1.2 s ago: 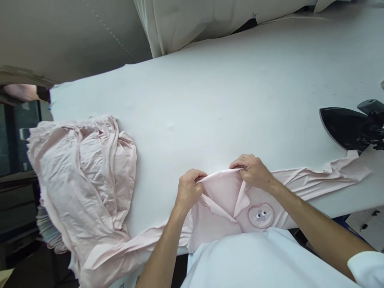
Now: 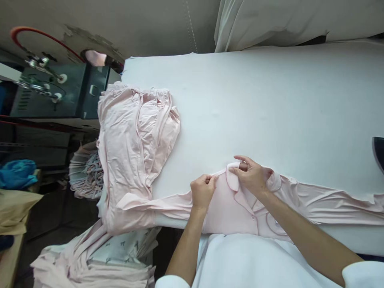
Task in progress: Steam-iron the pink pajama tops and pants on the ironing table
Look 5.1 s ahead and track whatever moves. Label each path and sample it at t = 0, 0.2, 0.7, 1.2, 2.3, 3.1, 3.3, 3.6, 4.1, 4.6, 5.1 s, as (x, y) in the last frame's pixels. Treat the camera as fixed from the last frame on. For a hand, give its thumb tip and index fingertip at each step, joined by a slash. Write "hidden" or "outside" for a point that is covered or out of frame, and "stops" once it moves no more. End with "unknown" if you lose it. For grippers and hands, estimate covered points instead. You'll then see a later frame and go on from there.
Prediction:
pink pajama top with heart patch: (249, 206) (254, 205) (265, 204) (278, 195) (274, 199) (261, 205) (268, 205) (265, 198) (243, 198) (253, 194) (252, 199)
black steam iron: (379, 152) (379, 152) (379, 152) (379, 152) (379, 152) (379, 152) (379, 152) (332, 169) (266, 195) (258, 165) (250, 202)
left hand: (218, 176)/(217, 182) (223, 168)/(210, 174) (290, 176)/(277, 172) (294, 165)/(287, 164) (274, 147)/(284, 164) (264, 228)/(273, 208) (259, 180)/(257, 168) (257, 159)/(246, 154) (257, 157)/(244, 153) (231, 157)/(236, 153) (233, 162)/(232, 162)
right hand: (231, 167)/(233, 157) (249, 169)/(249, 160) (310, 175)/(313, 176) (307, 166)/(308, 172) (286, 164)/(293, 173) (292, 193)/(294, 193) outside unknown

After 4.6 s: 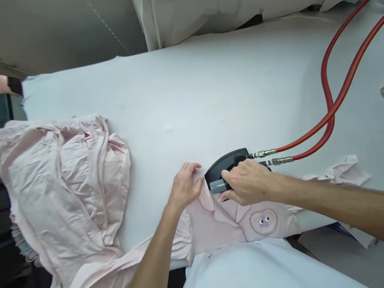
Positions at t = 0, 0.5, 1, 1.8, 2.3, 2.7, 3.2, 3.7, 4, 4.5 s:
pink pajama top with heart patch: (231, 220) (232, 223) (220, 234) (239, 217) (235, 223) (235, 228) (231, 226) (233, 222) (231, 223) (231, 227)
black steam iron: (233, 172) (233, 218) (205, 192) (245, 160) (217, 169) (240, 153) (244, 146) stops
left hand: (201, 180)/(205, 172) (205, 183)/(204, 183) (194, 170)/(195, 167) (199, 175)/(198, 171) (184, 202)/(180, 209) (194, 207)/(199, 207) (195, 200)/(195, 204) (198, 198)/(191, 204) (195, 200)/(190, 202) (189, 200)/(189, 203)
right hand: (223, 194)/(236, 182) (218, 228)/(233, 230) (184, 219)/(205, 210) (241, 181)/(256, 169) (207, 194)/(223, 177) (228, 162)/(239, 154) (202, 200)/(208, 200) (225, 168)/(230, 159) (200, 197)/(210, 201) (202, 195)/(208, 198)

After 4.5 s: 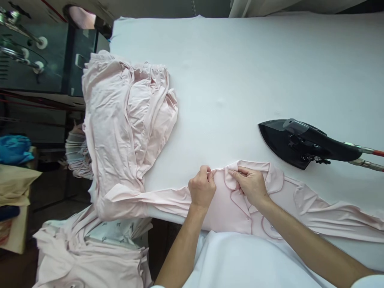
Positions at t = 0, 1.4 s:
black steam iron: (292, 142) (240, 169)
left hand: (212, 171)/(211, 174) (210, 165)/(202, 171)
right hand: (229, 170)/(231, 177) (231, 192)/(247, 185)

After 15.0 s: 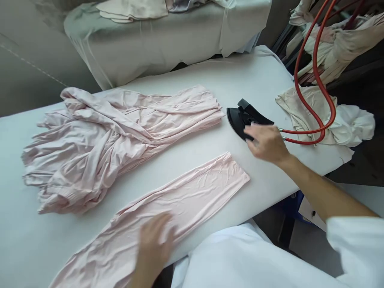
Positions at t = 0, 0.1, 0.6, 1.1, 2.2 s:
black steam iron: (247, 120) (243, 122) (233, 172) hidden (144, 210)
pink pajama pants: (156, 220) (156, 220) (153, 229) (169, 227) (151, 237)
left hand: (172, 231)/(172, 219) (219, 204)/(220, 187) (92, 256)/(76, 267) outside (101, 219)/(109, 219)
right hand: (247, 144)/(242, 136) (242, 117)/(243, 107) (235, 176)/(244, 171) unknown

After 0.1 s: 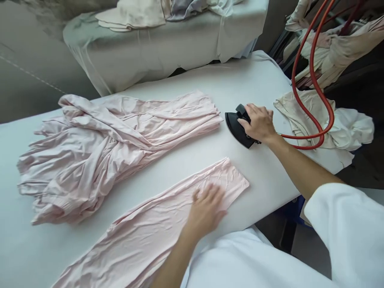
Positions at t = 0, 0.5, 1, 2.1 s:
black steam iron: (243, 127) (233, 179) hidden (142, 218)
pink pajama pants: (156, 224) (152, 237) (168, 235) (150, 247)
left hand: (219, 211)/(220, 194) (88, 267)/(72, 278) outside (99, 228)/(106, 228)
right hand: (241, 122)/(243, 112) (235, 183)/(244, 177) unknown

